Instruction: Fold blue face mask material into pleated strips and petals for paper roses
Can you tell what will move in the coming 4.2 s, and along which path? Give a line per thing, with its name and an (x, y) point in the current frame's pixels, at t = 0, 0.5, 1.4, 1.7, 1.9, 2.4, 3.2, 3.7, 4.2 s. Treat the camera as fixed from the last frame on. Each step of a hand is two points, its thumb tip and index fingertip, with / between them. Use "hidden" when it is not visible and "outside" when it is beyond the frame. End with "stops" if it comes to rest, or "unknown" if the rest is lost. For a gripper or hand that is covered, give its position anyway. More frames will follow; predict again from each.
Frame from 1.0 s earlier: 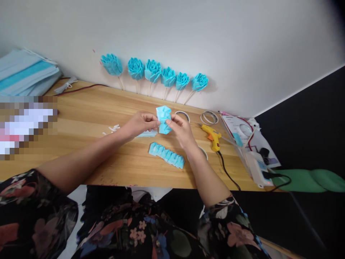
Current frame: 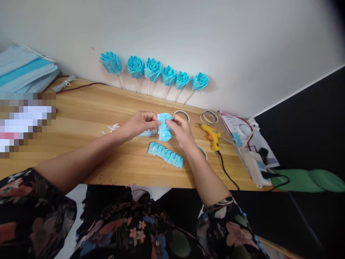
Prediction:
right hand: (165, 120)/(170, 126) (166, 119)/(170, 126) (165, 121)/(169, 127) (167, 121)/(170, 127) (167, 119)/(173, 127) (170, 116)/(169, 125) (173, 114)/(169, 123) (169, 117)/(168, 125) (166, 119)/(169, 126)

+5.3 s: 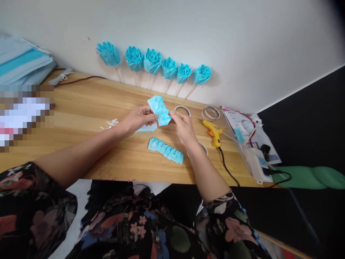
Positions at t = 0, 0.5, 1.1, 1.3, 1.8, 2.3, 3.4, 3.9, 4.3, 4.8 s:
pleated blue mask strip: (160, 110) (155, 104) (163, 111) (163, 112) (164, 114) (170, 112) (146, 116) (150, 122) stops
blue and white mask piece: (147, 128) (147, 128) (147, 128) (147, 128) (147, 128) (147, 128) (147, 128) (138, 136) (144, 132) (146, 128)
left hand: (159, 117)/(155, 119) (157, 111)/(151, 115) (161, 120)/(155, 122) (163, 121)/(157, 122) (159, 116)/(153, 118) (153, 110)/(152, 112) (144, 130)/(144, 130) (145, 128)/(144, 127) (149, 122)/(148, 123) (151, 123)/(156, 118)
right hand: (170, 110)/(168, 121) (164, 114)/(164, 121) (169, 111)/(167, 115) (170, 110)/(170, 115) (171, 110)/(169, 116) (179, 104)/(175, 113) (157, 108)/(156, 114) (160, 112)/(157, 115) (153, 123)/(158, 128) (157, 123)/(157, 125)

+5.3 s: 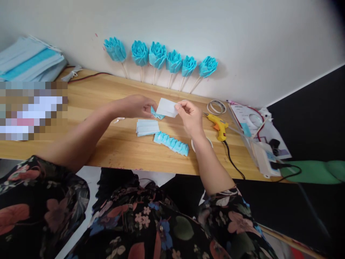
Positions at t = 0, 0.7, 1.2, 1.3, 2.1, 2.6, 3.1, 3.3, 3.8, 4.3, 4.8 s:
blue and white mask piece: (167, 108) (167, 111) (167, 111) (166, 112) (159, 99) (163, 100) (163, 101) (164, 102) (167, 102) (169, 99) (168, 99)
left hand: (154, 118)/(156, 114) (164, 103)/(163, 102) (170, 112)/(169, 114) (168, 113)/(167, 115) (166, 101)/(165, 106) (168, 102)/(169, 108) (168, 108)/(165, 106) (166, 109)/(166, 105) (166, 109)/(166, 102) (168, 107)/(164, 113) (167, 107)/(162, 113)
right hand: (175, 105)/(175, 107) (174, 106)/(174, 108) (174, 106)/(173, 111) (176, 105)/(173, 107) (172, 111)/(170, 105) (172, 108)/(172, 110) (173, 107)/(174, 108) (171, 109)/(174, 100) (169, 111)/(169, 108) (169, 111)/(169, 106) (171, 108)/(170, 106)

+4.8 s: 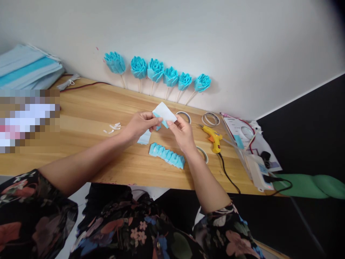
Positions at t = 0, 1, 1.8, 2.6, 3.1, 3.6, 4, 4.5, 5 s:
blue and white mask piece: (164, 114) (164, 114) (162, 116) (165, 116) (166, 114) (168, 116) (168, 125) (166, 127) (165, 128)
right hand: (167, 121)/(166, 118) (167, 121)/(166, 113) (165, 125)/(163, 126) (167, 122)/(169, 112) (168, 121)/(166, 112) (166, 123)/(166, 118) (167, 122)/(166, 119) (167, 123)/(166, 120) (169, 125)/(165, 124)

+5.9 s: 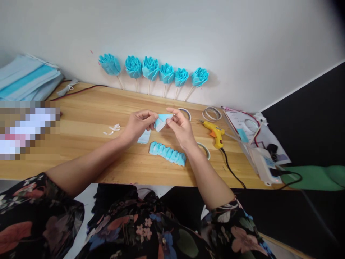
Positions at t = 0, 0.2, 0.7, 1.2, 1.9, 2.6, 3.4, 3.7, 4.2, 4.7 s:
blue and white mask piece: (162, 122) (161, 119) (163, 119) (166, 120) (160, 115) (163, 114) (164, 112) (164, 114) (165, 116) (166, 117)
left hand: (159, 116)/(157, 122) (157, 114)/(156, 120) (158, 114)/(158, 120) (162, 117)/(160, 123) (157, 114)/(156, 121) (160, 117)/(160, 120) (162, 118)/(160, 125) (161, 119)/(159, 126) (162, 121)/(159, 127) (164, 122)/(160, 126)
right hand: (166, 118)/(167, 110) (169, 116)/(172, 113) (162, 118)/(160, 118) (163, 119)/(164, 122) (165, 119)/(167, 119) (163, 121)/(164, 121) (166, 118)/(168, 119) (164, 119)/(166, 112) (164, 118)/(164, 118) (166, 116)/(166, 119)

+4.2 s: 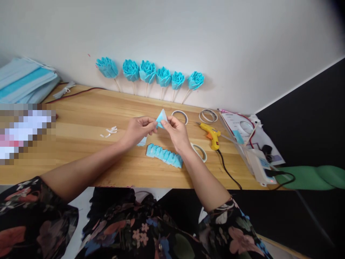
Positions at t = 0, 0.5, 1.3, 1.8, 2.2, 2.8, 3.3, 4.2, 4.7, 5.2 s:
left hand: (159, 123)/(156, 129) (160, 124)/(157, 128) (158, 121)/(155, 126) (159, 122)/(155, 127) (159, 123)/(155, 128) (155, 117)/(153, 124) (158, 123)/(155, 125) stops
right hand: (161, 120)/(161, 121) (163, 119)/(163, 122) (164, 118)/(161, 119) (160, 122)/(159, 119) (161, 121)/(159, 121) (163, 121)/(166, 127) (163, 121)/(166, 128) (161, 123)/(165, 129) stops

